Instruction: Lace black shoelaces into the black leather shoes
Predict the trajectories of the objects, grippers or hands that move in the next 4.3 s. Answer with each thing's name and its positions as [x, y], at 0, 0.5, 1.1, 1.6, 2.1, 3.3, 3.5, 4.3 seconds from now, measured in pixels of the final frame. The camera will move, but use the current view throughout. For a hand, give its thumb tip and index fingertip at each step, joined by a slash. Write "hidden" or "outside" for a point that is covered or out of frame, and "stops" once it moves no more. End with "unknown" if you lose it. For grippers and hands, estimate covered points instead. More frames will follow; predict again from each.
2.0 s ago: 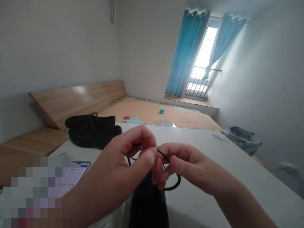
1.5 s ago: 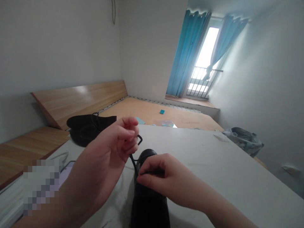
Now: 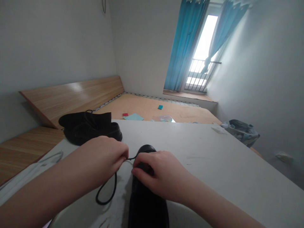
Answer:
black shoelace: [129, 159] [122, 189] [125, 189] [125, 194] [164, 165] [163, 157] stops
left hand: [126, 157]/[127, 166] [127, 165]/[126, 174] [131, 162]/[129, 171] [131, 163]/[138, 161] [151, 146]/[150, 137] [161, 146]/[162, 162] [159, 145]/[161, 155] [158, 144]/[159, 150]
right hand: [135, 170]/[136, 170] [145, 177]/[147, 173] [144, 172]/[145, 175] [144, 165]/[141, 168] [162, 134]/[154, 133] [157, 140]/[154, 141] [156, 140]/[153, 142] [155, 139]/[161, 150]

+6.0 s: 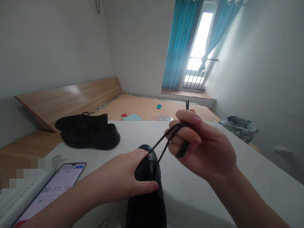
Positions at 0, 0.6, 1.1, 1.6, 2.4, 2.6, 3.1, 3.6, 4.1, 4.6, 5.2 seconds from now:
black shoelace: [164, 141] [163, 133] [152, 160] [148, 162] [146, 162] [146, 162] [144, 163] [142, 163] [140, 163] [138, 164] [146, 164]
right hand: [183, 112]/[192, 131] [180, 111]/[177, 120] [186, 117]/[196, 128] [170, 170]/[172, 185] [163, 179]/[165, 177] [166, 177]/[167, 181] [160, 173]/[162, 170] [154, 169]/[153, 170] [149, 169]/[143, 172] [144, 161]/[142, 164] [152, 176]/[149, 170]

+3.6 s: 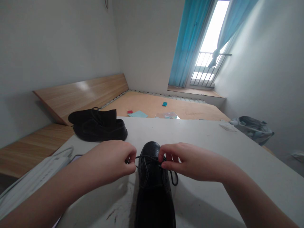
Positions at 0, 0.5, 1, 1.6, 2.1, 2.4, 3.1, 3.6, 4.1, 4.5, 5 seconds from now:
black shoelace: [152, 159] [149, 159] [148, 160] [155, 160] [159, 164] [158, 162] [155, 157] [156, 158] [161, 152] [161, 160] [159, 153]
left hand: [130, 162]/[127, 169] [137, 164]/[134, 172] [143, 158]/[142, 164] [152, 155]/[152, 163] [154, 166]/[155, 172] [156, 158]/[156, 165] [156, 134]/[159, 136] [160, 140]/[167, 141] [161, 134]/[166, 132] [157, 177]/[163, 160] [162, 175]/[162, 170]
right hand: [164, 166]/[163, 167] [159, 166]/[153, 169] [154, 158]/[152, 161] [162, 173]/[158, 166] [170, 172]/[163, 169] [163, 165]/[164, 169] [156, 137]/[159, 148] [154, 141]/[152, 155] [160, 141]/[166, 164] [169, 154]/[177, 165] [156, 149]/[167, 167]

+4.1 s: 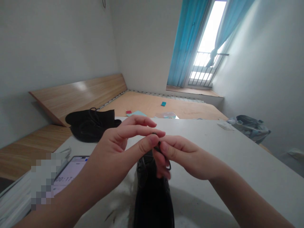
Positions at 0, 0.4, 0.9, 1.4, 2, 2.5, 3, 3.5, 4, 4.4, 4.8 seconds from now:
black shoelace: [159, 152] [160, 160] [157, 153] [154, 153] [166, 140] [154, 160] [153, 162] stops
left hand: [158, 134]/[164, 131] [155, 177]/[162, 159] [160, 175]/[161, 169] unknown
right hand: [158, 141]/[163, 164] [167, 154]/[175, 165] [153, 149]/[165, 167] [153, 145]/[164, 168] [166, 118]/[168, 130] [176, 135]/[181, 148] [181, 178]/[186, 188] [178, 177]/[179, 187] [168, 175]/[173, 178] [171, 170]/[168, 174] [162, 182]/[161, 182]

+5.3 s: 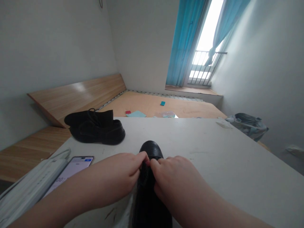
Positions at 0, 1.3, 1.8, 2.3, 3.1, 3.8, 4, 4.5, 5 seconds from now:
black shoelace: [150, 162] [150, 161] [153, 158] [156, 146] [155, 144] [159, 138] [152, 183] [169, 149] [163, 142]
left hand: [140, 169]/[143, 175] [142, 165]/[140, 173] [144, 137]/[142, 154] [161, 152]/[156, 169] [160, 148]/[159, 166] [152, 156]/[162, 165] [150, 156]/[163, 159] [154, 159]/[162, 158] [170, 162]/[156, 176]
right hand: [160, 178]/[153, 175] [151, 162]/[153, 166] [164, 129]/[163, 147] [157, 139]/[140, 123] [153, 136]/[146, 142] [154, 141]/[162, 157] unknown

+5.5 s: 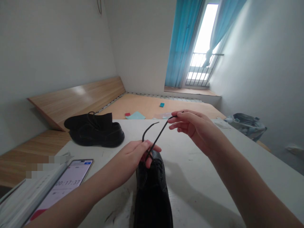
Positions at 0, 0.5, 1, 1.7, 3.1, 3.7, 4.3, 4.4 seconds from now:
black shoelace: [152, 148] [151, 155] [155, 156] [150, 163] [150, 166] [152, 165] stops
left hand: [153, 139]/[160, 152] [160, 152]/[161, 162] [150, 154]/[161, 156] [145, 150]/[153, 147] [128, 167]/[139, 164] [143, 172]/[140, 179] [149, 165]/[136, 179] [148, 168]/[133, 181]
right hand: [175, 112]/[172, 116] [165, 174]/[161, 181] [152, 155]/[156, 159] [166, 151]/[172, 160] [177, 171]/[177, 162] [164, 177]/[165, 174] [163, 165]/[159, 161] [167, 169]/[163, 163]

